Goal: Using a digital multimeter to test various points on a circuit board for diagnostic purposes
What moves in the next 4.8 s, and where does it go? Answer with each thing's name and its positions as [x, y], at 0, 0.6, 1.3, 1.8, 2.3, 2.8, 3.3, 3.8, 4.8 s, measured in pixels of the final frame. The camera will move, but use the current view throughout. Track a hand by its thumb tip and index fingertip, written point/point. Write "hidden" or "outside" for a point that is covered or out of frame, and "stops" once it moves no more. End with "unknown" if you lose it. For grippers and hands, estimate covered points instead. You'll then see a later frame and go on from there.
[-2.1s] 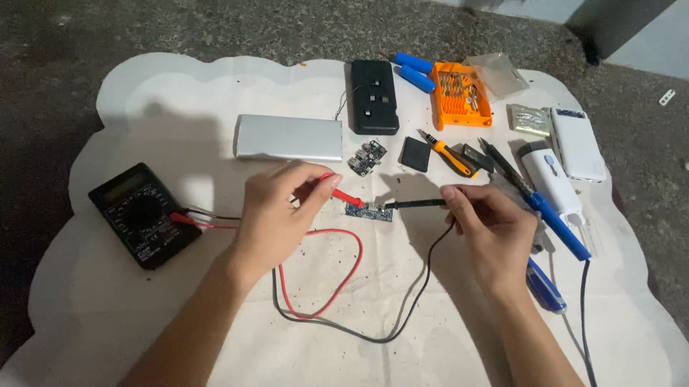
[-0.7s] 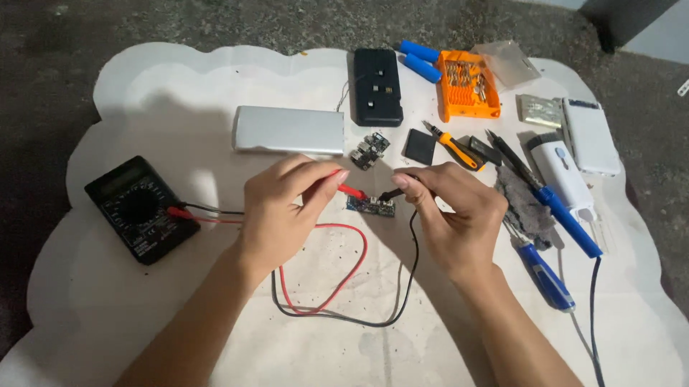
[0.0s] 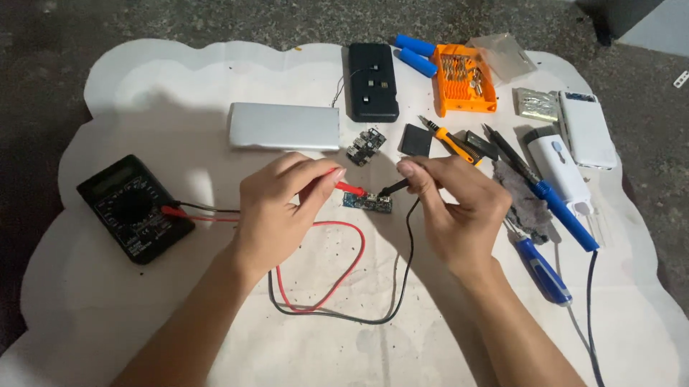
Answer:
red multimeter probe: [341, 185] [339, 184] [335, 183] [325, 182] [322, 180] [324, 181] [322, 181] [325, 180] [315, 171]
left hand: [339, 170]/[341, 168] [335, 169]/[336, 171] [330, 166]/[330, 167] [315, 157]/[311, 161] [315, 154]/[309, 155] [319, 158]/[317, 166] [313, 157]/[308, 161] [311, 161]/[307, 168] [304, 149]/[301, 156]
right hand: [406, 161]/[404, 167] [430, 151]/[423, 158] [404, 168]/[402, 169] [408, 163]/[406, 162] [406, 170]/[404, 164] [417, 161]/[413, 158] [425, 156]/[423, 152] [437, 149]/[435, 148] [416, 155]/[413, 170]

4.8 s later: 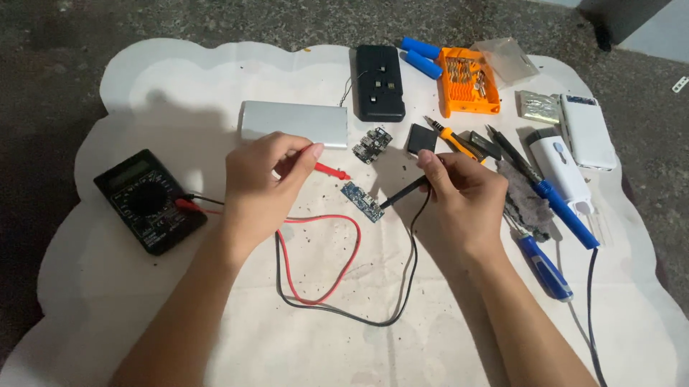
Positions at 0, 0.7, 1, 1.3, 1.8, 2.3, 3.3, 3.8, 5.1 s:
red multimeter probe: [324, 169] [324, 175] [324, 174] [323, 173] [323, 171] [323, 174] [323, 174] [325, 174] [348, 185]
black multimeter probe: [408, 190] [404, 198] [410, 192] [412, 191] [409, 190] [410, 192] [407, 194] [402, 198] [384, 191]
left hand: [314, 147]/[310, 154] [314, 150]/[310, 158] [314, 150]/[311, 157] [314, 149]/[309, 158] [316, 148]/[310, 156] [317, 150]/[310, 156] [314, 149]/[309, 156] [322, 153]/[315, 157] [354, 171]/[346, 181]
right hand: [421, 154]/[418, 170] [417, 166]/[421, 183] [424, 162]/[428, 178] [424, 160]/[428, 176] [419, 161]/[423, 174] [422, 160]/[424, 173] [418, 161]/[421, 175] [407, 172]/[415, 184] [392, 175]/[389, 192]

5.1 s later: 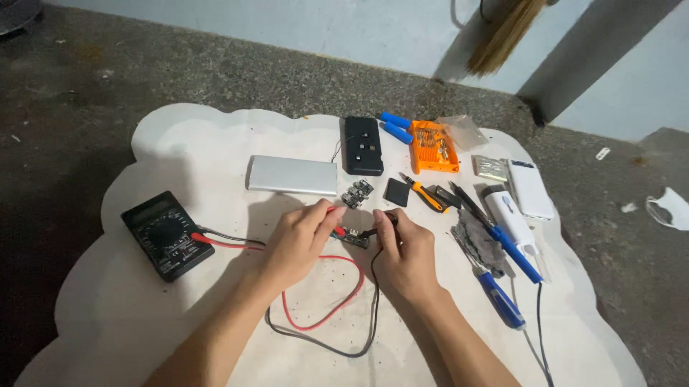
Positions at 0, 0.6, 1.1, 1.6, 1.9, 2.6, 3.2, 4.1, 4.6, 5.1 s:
black multimeter probe: [372, 231] [381, 229] [392, 228] [391, 227] [389, 228] [388, 228] [388, 227] [389, 228] [398, 230] [400, 228]
left hand: [340, 214]/[334, 223] [322, 213]/[316, 218] [324, 212]/[319, 220] [327, 211]/[323, 222] [325, 211]/[321, 222] [323, 211]/[320, 223] [330, 212]/[325, 223] [332, 214]/[326, 226] stops
right hand: [379, 215]/[377, 231] [386, 214]/[385, 227] [405, 203]/[394, 222] [402, 206]/[391, 223] [399, 207]/[389, 226] [402, 206]/[392, 223] [402, 204]/[392, 223] [402, 202]/[391, 221] [415, 198]/[402, 221] [416, 197]/[403, 221]

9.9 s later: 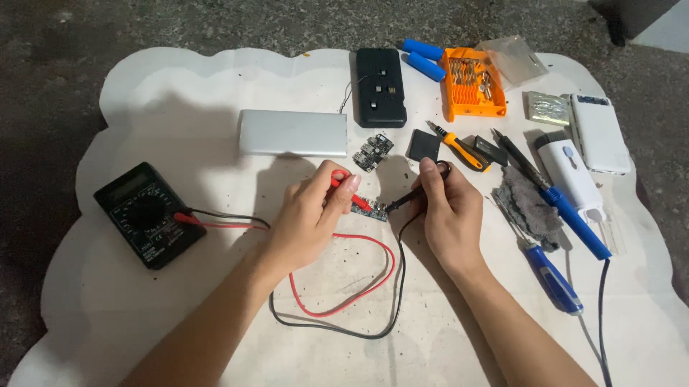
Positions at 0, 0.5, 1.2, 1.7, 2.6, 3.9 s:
red multimeter probe: [354, 198] [354, 196] [352, 195] [353, 196] [354, 195] [342, 186]
left hand: [352, 182]/[348, 194] [354, 180]/[350, 189] [353, 181]/[347, 192] [352, 181]/[348, 191] [353, 180]/[349, 190] [337, 171]/[333, 182]

